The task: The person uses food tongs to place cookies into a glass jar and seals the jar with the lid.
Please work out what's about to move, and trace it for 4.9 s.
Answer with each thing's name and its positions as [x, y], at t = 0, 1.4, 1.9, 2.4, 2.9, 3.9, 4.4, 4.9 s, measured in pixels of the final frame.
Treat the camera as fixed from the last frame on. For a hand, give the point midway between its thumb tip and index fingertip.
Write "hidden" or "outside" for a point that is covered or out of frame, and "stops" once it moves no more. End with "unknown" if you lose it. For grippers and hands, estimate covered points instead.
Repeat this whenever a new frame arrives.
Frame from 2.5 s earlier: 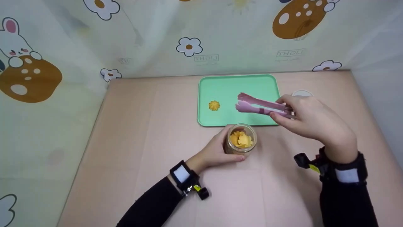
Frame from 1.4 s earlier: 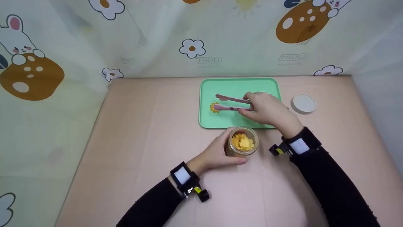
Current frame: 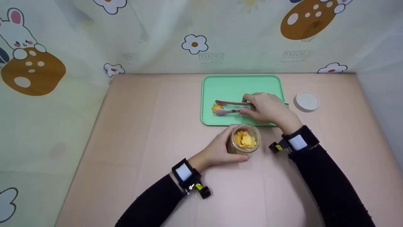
pink food tongs: [249, 108] [286, 103] [296, 123] [288, 131] [292, 130] [271, 98] [268, 110] [268, 111]
yellow flower-shaped cookie: [217, 108] [243, 102] [249, 121] [242, 134] [244, 136] stops
right hand: [240, 110] [283, 110] [292, 129] [282, 138] [285, 135] [266, 103] [262, 112] [264, 108]

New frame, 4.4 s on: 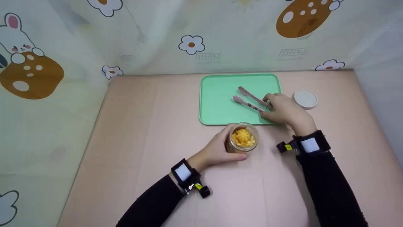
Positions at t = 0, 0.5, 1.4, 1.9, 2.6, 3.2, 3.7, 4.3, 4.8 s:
round white jar lid: [305, 99] [305, 99] [305, 98] [305, 89] [266, 117] [247, 135] stops
right hand: [260, 110] [262, 107] [298, 94] [297, 89] [258, 122] [241, 140] [239, 141] [234, 140] [238, 139]

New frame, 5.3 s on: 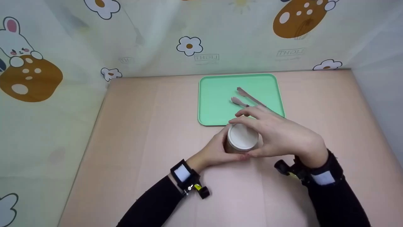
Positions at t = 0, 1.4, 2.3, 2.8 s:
right hand: [236, 141] [234, 142] [233, 135] [233, 132]

